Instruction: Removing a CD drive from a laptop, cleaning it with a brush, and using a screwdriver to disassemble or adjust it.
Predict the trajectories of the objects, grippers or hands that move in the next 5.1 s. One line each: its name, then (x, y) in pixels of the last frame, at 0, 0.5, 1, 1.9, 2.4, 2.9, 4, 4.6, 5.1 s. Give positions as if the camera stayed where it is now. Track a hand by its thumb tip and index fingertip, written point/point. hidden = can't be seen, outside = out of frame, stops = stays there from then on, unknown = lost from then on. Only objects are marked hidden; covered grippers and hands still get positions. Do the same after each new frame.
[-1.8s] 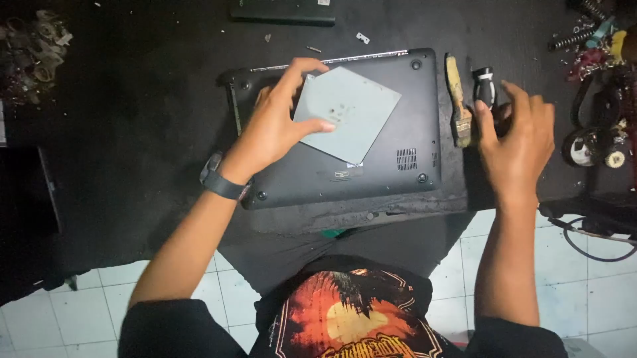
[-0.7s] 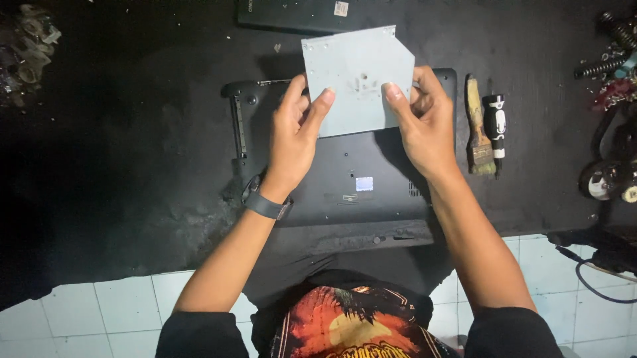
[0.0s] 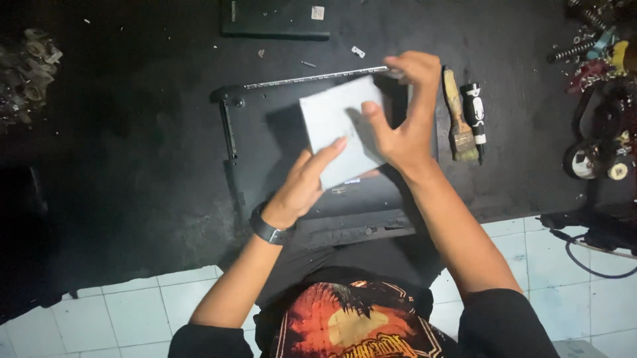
slim CD drive: (345, 132) (345, 147) (341, 141) (338, 143) (334, 167) (337, 169) (330, 164) stops
silver metal drive cover: (344, 129) (344, 146) (423, 126) (457, 55) (457, 55) (457, 55) hidden hidden hidden
wooden-handled paintbrush: (457, 115) (457, 115) (457, 115) (457, 115) (457, 115) (457, 115) (468, 124) (382, 144) (327, 182)
left hand: (342, 145)/(360, 136) (306, 131)/(353, 119) (290, 130)/(331, 105) (295, 144)/(325, 122) (346, 186)/(334, 154) (353, 182)/(343, 156) (294, 157)/(284, 122) (326, 205)/(297, 131) (327, 207)/(287, 128)
right hand: (370, 101)/(388, 63) (329, 130)/(339, 100) (432, 85)/(435, 74) unknown

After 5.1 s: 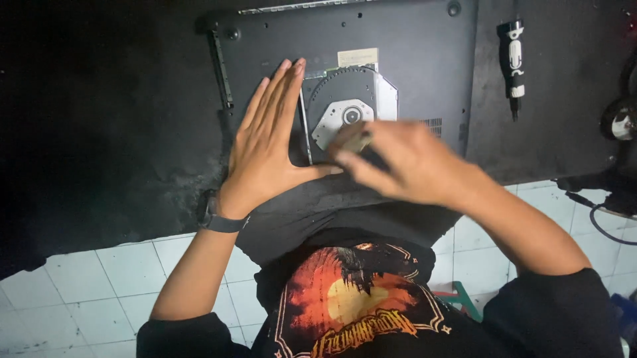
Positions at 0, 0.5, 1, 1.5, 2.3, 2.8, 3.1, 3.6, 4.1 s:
slim CD drive: (349, 114) (337, 118) (346, 109) (343, 108) (341, 108) (350, 94) (422, 54) (367, 95) (371, 95)
wooden-handled paintbrush: (354, 141) (320, 105) (341, 31) (377, 72) (360, 89) (426, 119) (510, 62) (409, 130) (399, 184)
left hand: (346, 168)/(302, 70) (343, 169)/(289, 70) (343, 166)/(284, 68) (344, 165)/(288, 68) (348, 172)/(295, 69) (347, 161)/(299, 67) (347, 156)/(310, 71) (350, 154)/(335, 65) (346, 124)/(340, 70)
right hand: (352, 149)/(351, 134) (323, 101)/(320, 90) (334, 40)/(336, 19) (361, 87)/(368, 72) (355, 113)/(352, 105) (406, 144)/(407, 138) (479, 71)/(502, 51) (395, 136)/(398, 128) (395, 175)/(393, 180)

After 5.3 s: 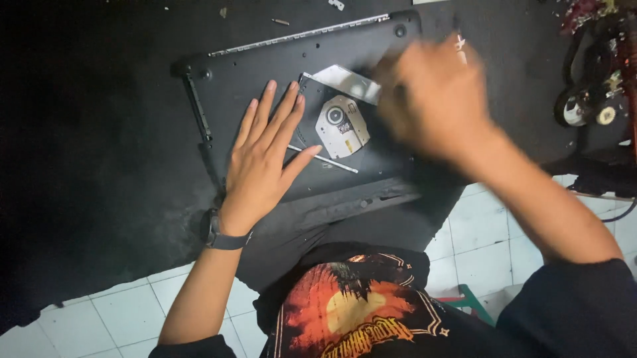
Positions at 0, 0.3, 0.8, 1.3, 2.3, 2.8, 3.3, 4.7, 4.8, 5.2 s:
slim CD drive: (338, 119) (337, 119) (337, 119) (321, 112) (299, 112) (313, 123) stops
wooden-handled paintbrush: (390, 85) (387, 59) (393, 20) (380, 94) (287, 117) (312, 38) (364, 131) (369, 96) (359, 121) (358, 122)
left hand: (319, 147)/(306, 97) (317, 146)/(306, 98) (316, 147)/(305, 99) (286, 132)/(279, 92) (283, 157)/(262, 125) (314, 151)/(288, 104) (322, 155)/(288, 103) (325, 160)/(288, 104) stops
right hand: (385, 91)/(387, 88) (374, 86)/(374, 79) (389, 55)/(386, 38) (368, 104)/(374, 90) (275, 120)/(281, 114) (293, 56)/(303, 55) (352, 133)/(345, 125) (343, 108)/(353, 107) (337, 117)/(349, 125) (342, 117)/(349, 123)

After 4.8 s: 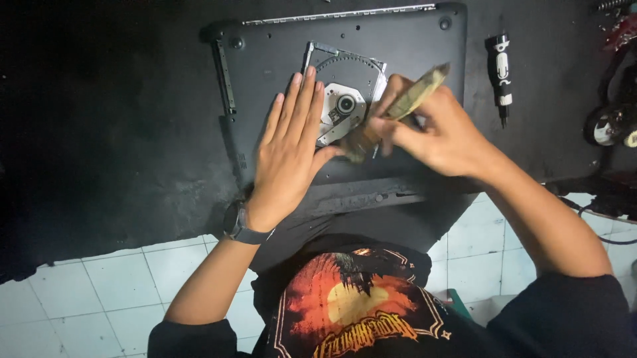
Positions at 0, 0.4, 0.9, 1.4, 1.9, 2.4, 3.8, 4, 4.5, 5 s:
slim CD drive: (344, 102) (345, 105) (343, 102) (337, 103) (340, 90) (343, 96) (346, 89) (346, 90) (351, 87) (354, 98)
wooden-handled paintbrush: (396, 111) (395, 113) (403, 120) (376, 108) (338, 117) (326, 141) (369, 159) (375, 147) (511, 60) (505, 85)
left hand: (348, 150)/(322, 86) (348, 149)/(323, 86) (348, 145)/(320, 85) (310, 151)/(318, 42) (307, 161)/(320, 45) (310, 168)/(305, 27) (317, 149)/(312, 32) (316, 149)/(312, 30) (327, 142)/(313, 30) (342, 155)/(321, 66)
right hand: (375, 105)/(384, 116) (378, 106)/(384, 113) (383, 127)/(383, 134) (350, 116)/(355, 102) (321, 116)/(338, 114) (314, 133)/(314, 127) (353, 157)/(367, 159) (356, 148)/(369, 150) (471, 79)/(494, 83) (399, 102)/(406, 97)

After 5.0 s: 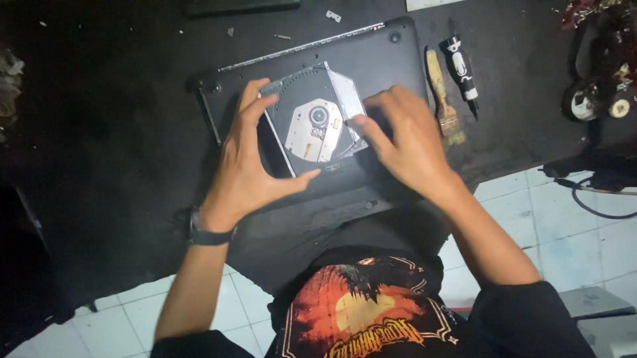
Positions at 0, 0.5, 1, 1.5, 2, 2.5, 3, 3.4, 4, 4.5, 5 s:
slim CD drive: (316, 119) (313, 93) (313, 93) (311, 95) (312, 98) (305, 104) (310, 110) (322, 114) (316, 111) stops
black and white screwdriver: (461, 73) (461, 73) (461, 73) (461, 73) (461, 73) (461, 73) (460, 61) (496, 66) (395, 83) (408, 139) (501, 88)
dark thin screwdriver bit: (477, 118) (477, 118) (477, 118) (477, 118) (477, 118) (477, 118) (453, 117) (430, 115) (344, 125) (341, 172) (415, 151)
left hand: (315, 171)/(275, 98) (306, 131)/(275, 98) (305, 136)/(277, 107) (306, 138)/(275, 109) (306, 137)/(274, 106) (291, 131)/(275, 116) (299, 130)/(269, 100) (299, 143)/(273, 110) (324, 156)/(299, 107) (349, 180)/(344, 183) (311, 180)/(323, 204)
right hand: (357, 116)/(367, 110) (362, 100)/(357, 104) (361, 99)/(361, 107) (360, 99)/(361, 109) (361, 99)/(362, 109) (408, 89)/(404, 78) (459, 80)/(485, 83) (478, 77)/(493, 77) (376, 94)/(433, 50) (381, 149)/(446, 102) (452, 119)/(465, 96)

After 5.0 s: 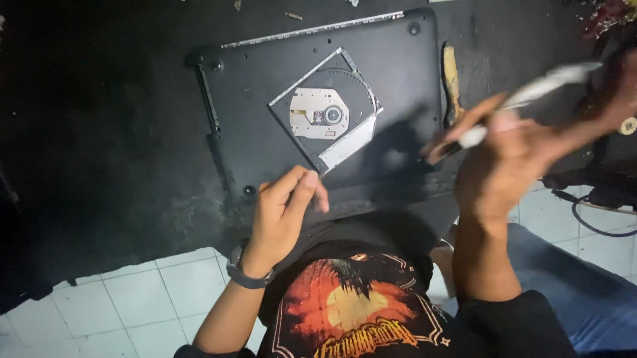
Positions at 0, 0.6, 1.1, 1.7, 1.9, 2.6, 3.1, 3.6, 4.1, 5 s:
black and white screwdriver: (523, 99) (399, 112) (440, 84) (505, 38) (512, 133) (457, 125) (372, 68) stops
small metal screwdriver bit: (294, 16) (294, 16) (319, 52) (364, 114) (384, 141) (358, 152) (337, 125) (321, 106) stops
dark thin screwdriver bit: (428, 159) hidden hidden outside outside hidden hidden hidden hidden hidden
left hand: (313, 179)/(324, 204) (347, 149)/(355, 177) (296, 29)/(292, 22) (331, 73)/(333, 59) (374, 153)/(368, 134) (359, 161)/(335, 141) (314, 135)/(300, 92) (312, 129)/(305, 90) (313, 128)/(306, 91) (312, 128)/(314, 105)
right hand: (468, 128)/(484, 104) (352, 160)/(350, 150) outside (457, 58)/(635, 10) (457, 141)/outside (407, 134)/(555, 103) (342, 81)/(402, 17) (344, 77)/(388, 34) stops

